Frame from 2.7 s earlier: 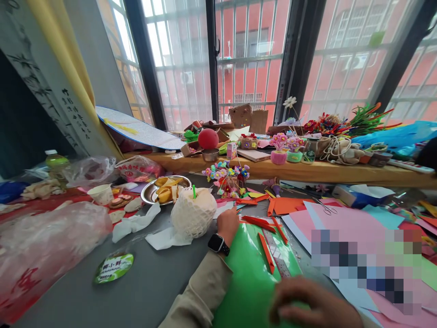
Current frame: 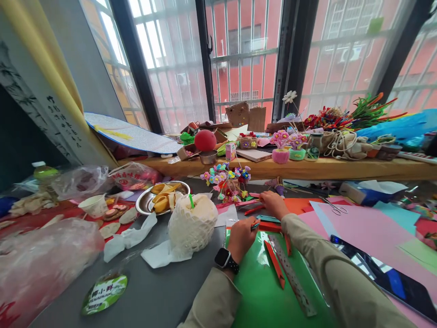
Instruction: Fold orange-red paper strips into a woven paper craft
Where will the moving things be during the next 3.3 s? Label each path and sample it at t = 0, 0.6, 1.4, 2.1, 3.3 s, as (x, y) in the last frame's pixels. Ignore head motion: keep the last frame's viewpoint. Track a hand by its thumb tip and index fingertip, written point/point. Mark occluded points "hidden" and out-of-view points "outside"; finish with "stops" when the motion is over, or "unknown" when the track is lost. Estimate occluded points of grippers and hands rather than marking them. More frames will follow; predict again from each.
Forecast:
yellow folded paper strip: hidden (268, 197) (268, 227) (273, 227) (262, 221)
orange-red folded paper piece: (255, 225) (253, 215) (257, 222) (255, 220) (263, 225)
left hand: (258, 223)/(256, 228) (257, 217)/(256, 209) (264, 225)/(268, 222) (263, 222)/(266, 221) (264, 225)/(263, 219)
right hand: (261, 199)/(260, 201) (274, 195)/(273, 194) (280, 231)/(275, 224) (283, 214)/(276, 216) (273, 226)/(270, 227)

